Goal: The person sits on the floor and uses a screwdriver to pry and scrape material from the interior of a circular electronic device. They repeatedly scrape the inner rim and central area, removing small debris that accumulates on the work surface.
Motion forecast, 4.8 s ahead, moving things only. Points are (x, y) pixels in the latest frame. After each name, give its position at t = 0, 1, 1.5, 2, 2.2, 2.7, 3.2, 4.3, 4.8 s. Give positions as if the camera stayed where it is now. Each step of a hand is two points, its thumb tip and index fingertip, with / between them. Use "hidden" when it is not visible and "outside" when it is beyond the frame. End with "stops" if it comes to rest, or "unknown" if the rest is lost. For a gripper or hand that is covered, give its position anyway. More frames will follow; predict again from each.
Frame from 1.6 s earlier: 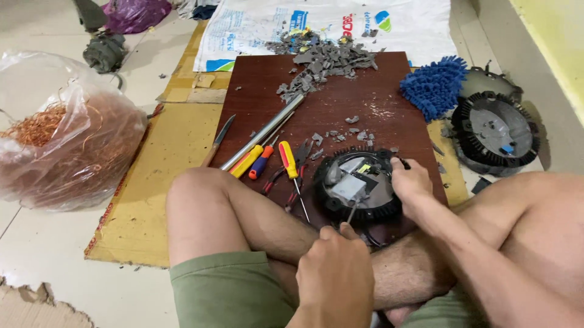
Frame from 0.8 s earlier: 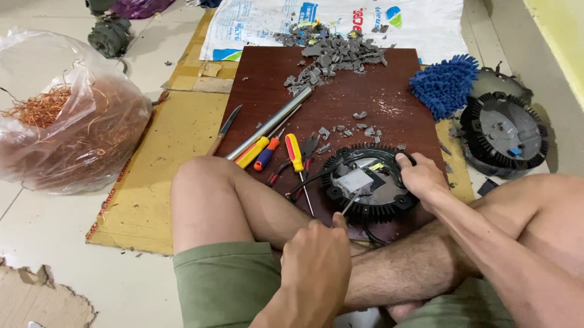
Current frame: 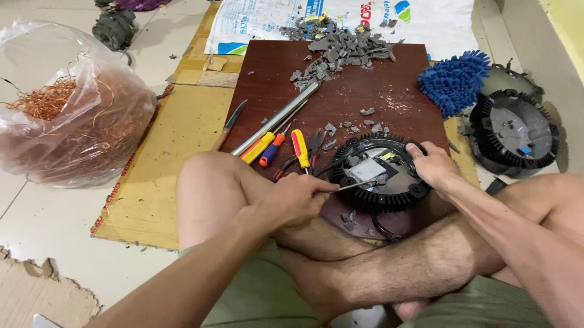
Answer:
long screwdriver with dark handle: (345, 188) (319, 190) (349, 205) (351, 201) (354, 199) (364, 202) (360, 204) (374, 203) (375, 205)
left hand: (326, 194)/(340, 189) (311, 206)/(317, 193) (334, 214)/(342, 208) (336, 207)/(345, 199) (341, 202)/(347, 196) (350, 218)/(359, 210) (349, 212)/(358, 205) (361, 222)/(363, 229) (363, 221)/(368, 229)
right hand: (411, 144)/(414, 150) (374, 188)/(381, 183) (408, 138)/(418, 150) (403, 144)/(404, 147) (405, 145)/(406, 147) (406, 146)/(401, 148) (408, 146)/(407, 149) (410, 150)/(407, 153) (412, 151)/(404, 158)

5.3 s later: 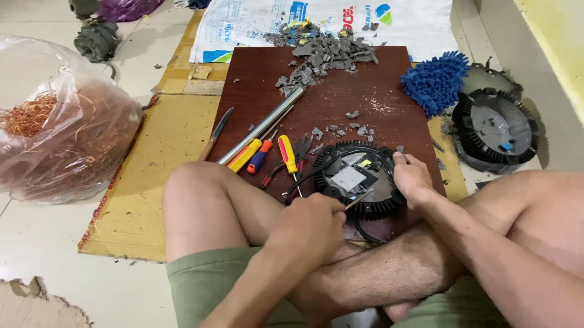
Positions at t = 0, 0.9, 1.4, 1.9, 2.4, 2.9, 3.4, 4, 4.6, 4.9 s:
long screwdriver with dark handle: (352, 204) (362, 204) (373, 201) (362, 201) (355, 201) (361, 201) (351, 202) (353, 201) (348, 201) (345, 201)
left hand: (337, 216)/(347, 221) (348, 225)/(353, 226) (367, 226)/(366, 213) (352, 224)/(352, 219) (346, 221)/(348, 217) (346, 235)/(355, 211) (335, 233)/(338, 231) (345, 233)/(345, 206) (343, 208)/(350, 212) (320, 231)/(327, 226)
right hand: (398, 153)/(400, 155) (400, 154)/(397, 162) (406, 156)/(403, 158) (384, 171)/(382, 149) (368, 181)/(368, 173) (392, 134)/(405, 136) (379, 150)/(385, 152) (379, 151)/(385, 153) (391, 146)/(398, 158) (369, 166)/(367, 160)

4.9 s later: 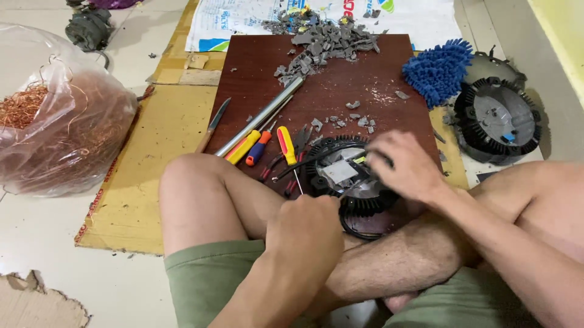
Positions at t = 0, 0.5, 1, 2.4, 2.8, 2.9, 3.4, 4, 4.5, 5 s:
round black finned housing: (352, 174) (356, 176) (360, 180) (368, 184) (368, 184) (368, 184) (366, 180) (368, 179) (350, 170) (354, 165)
long screwdriver with dark handle: (345, 194) (335, 201) (338, 209) (351, 212) (353, 215) (353, 218) (359, 214) (366, 208) (337, 185) (343, 171)
gray rubbery chunk: hidden hidden hidden (394, 144) (397, 112) (389, 81) stops
left hand: (320, 224)/(327, 220) (306, 234)/(324, 223) (308, 237)/(328, 227) (319, 241)/(342, 222) (333, 238)/(343, 227) (333, 229)/(342, 230) (350, 219)/(348, 213) (345, 216)/(350, 224) (320, 195)/(329, 194) (327, 189)/(338, 183)
right hand: (369, 158)/(367, 152) (368, 187)/(371, 176) (369, 193)/(382, 184) (386, 151)/(394, 148) (411, 127)/(425, 113) (401, 172)/(418, 171) (395, 165)/(404, 156) (404, 170)/(403, 161) (377, 154)/(413, 167) (367, 159)/(397, 146)

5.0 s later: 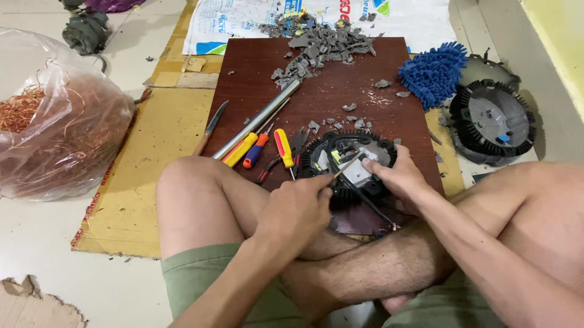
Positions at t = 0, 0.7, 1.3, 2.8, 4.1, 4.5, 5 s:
long screwdriver with dark handle: (339, 172) (366, 163) hidden (334, 145) (334, 165) stops
left hand: (324, 190)/(335, 184) (361, 188)/(360, 183) (378, 179)/(376, 178) (331, 145)/(324, 151) (326, 183)/(329, 172) stops
right hand: (364, 161)/(393, 148) (375, 162)/(393, 149) (374, 162)/(394, 149) (373, 161)/(396, 148) (363, 135)/(363, 127) (365, 130)/(369, 130) (364, 127)/(371, 127)

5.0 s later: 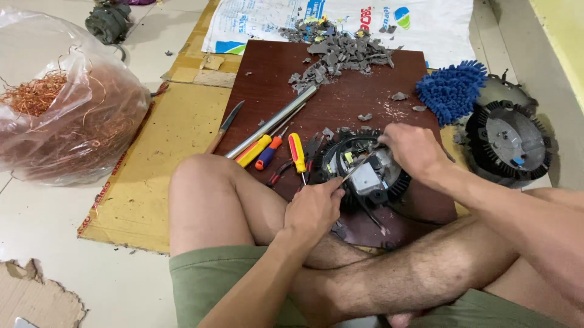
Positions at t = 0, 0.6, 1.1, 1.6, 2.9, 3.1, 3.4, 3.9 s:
long screwdriver with dark handle: (350, 174) (348, 178) (344, 182) (348, 178) (350, 190) (365, 189) (379, 182) (394, 168)
flat gray fragment: (381, 139) (394, 138) (408, 114) (412, 126) (444, 58) stops
left hand: (340, 194)/(343, 182) (340, 194)/(343, 184) (339, 195)/(343, 188) (340, 196)/(341, 191) (343, 209)/(347, 195) (355, 211)/(362, 202) (366, 204)/(372, 207) (412, 197)/(406, 192)
right hand: (381, 139)/(388, 139) (393, 135)/(396, 140) (414, 109)/(412, 112) (404, 130)/(408, 123) (393, 139)/(395, 147) (404, 145)/(402, 155) (404, 149)/(406, 154) (413, 151)/(412, 157)

